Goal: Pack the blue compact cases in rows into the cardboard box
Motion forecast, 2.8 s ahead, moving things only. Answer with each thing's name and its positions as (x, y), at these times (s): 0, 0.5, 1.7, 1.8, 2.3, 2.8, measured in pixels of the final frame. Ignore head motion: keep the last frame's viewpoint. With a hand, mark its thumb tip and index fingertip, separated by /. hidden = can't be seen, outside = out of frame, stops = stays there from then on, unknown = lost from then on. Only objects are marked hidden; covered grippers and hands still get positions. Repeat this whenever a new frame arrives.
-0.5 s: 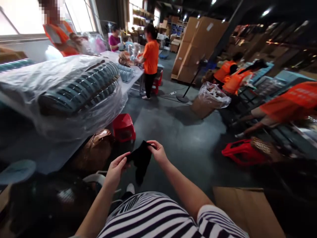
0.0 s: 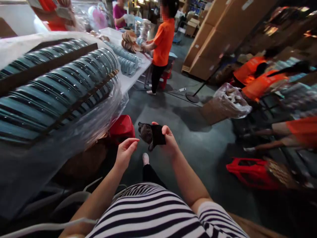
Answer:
black work glove: (151, 134) (139, 99) (125, 88) (121, 86) (124, 85) (125, 85)
left hand: (138, 143)/(139, 141) (140, 107)/(145, 111) (118, 84)/(113, 86) (118, 83)/(112, 85) (124, 87)/(119, 86) (119, 82)/(121, 87)
right hand: (160, 132)/(163, 135) (140, 97)/(141, 97) (133, 90)/(132, 89) (133, 92)/(128, 90) (124, 80)/(126, 85) (123, 80)/(128, 87)

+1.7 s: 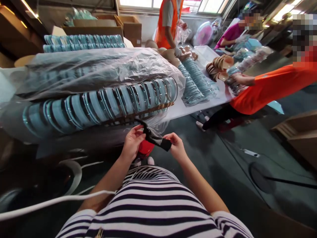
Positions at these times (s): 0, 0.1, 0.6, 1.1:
left hand: (147, 134)/(143, 128) (147, 134)/(141, 128) (153, 138)/(149, 132) (151, 131)/(151, 134)
right hand: (163, 143)/(164, 141) (161, 147)/(159, 139) (157, 135)/(158, 138) (157, 133)/(159, 139)

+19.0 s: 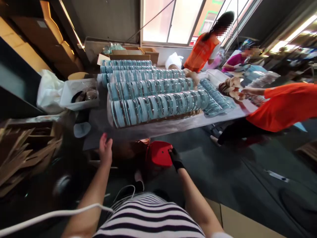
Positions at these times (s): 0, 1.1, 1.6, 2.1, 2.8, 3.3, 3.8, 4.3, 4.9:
left hand: (111, 138)/(105, 133) (115, 109)/(113, 104) (114, 107)/(111, 102) (133, 112)/(130, 104) (130, 114)/(129, 103) (129, 113)/(129, 103) (130, 112)/(129, 103) (142, 112)/(140, 99) (141, 111)/(139, 100)
right hand: (168, 149)/(167, 148) (115, 101)/(113, 101) (127, 134)/(130, 136) (132, 100)/(132, 103) (129, 102)/(127, 100) (128, 101)/(127, 100) (138, 130)/(138, 131) (139, 98)/(137, 97) (146, 126)/(144, 128)

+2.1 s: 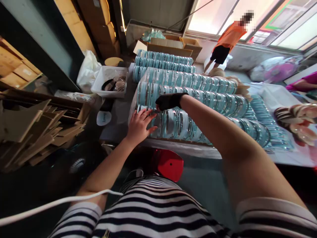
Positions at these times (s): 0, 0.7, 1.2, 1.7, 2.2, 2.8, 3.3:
left hand: (156, 126)/(156, 115) (151, 127)/(155, 115) (151, 126)/(154, 115) (153, 126)/(155, 115) (166, 129)/(168, 113) (166, 128)/(167, 113) (177, 131)/(178, 115)
right hand: (159, 110)/(157, 112) (155, 111)/(153, 107) (154, 111)/(153, 108) (154, 147)/(153, 146) (167, 110)/(165, 107) (165, 145)/(161, 143) unknown

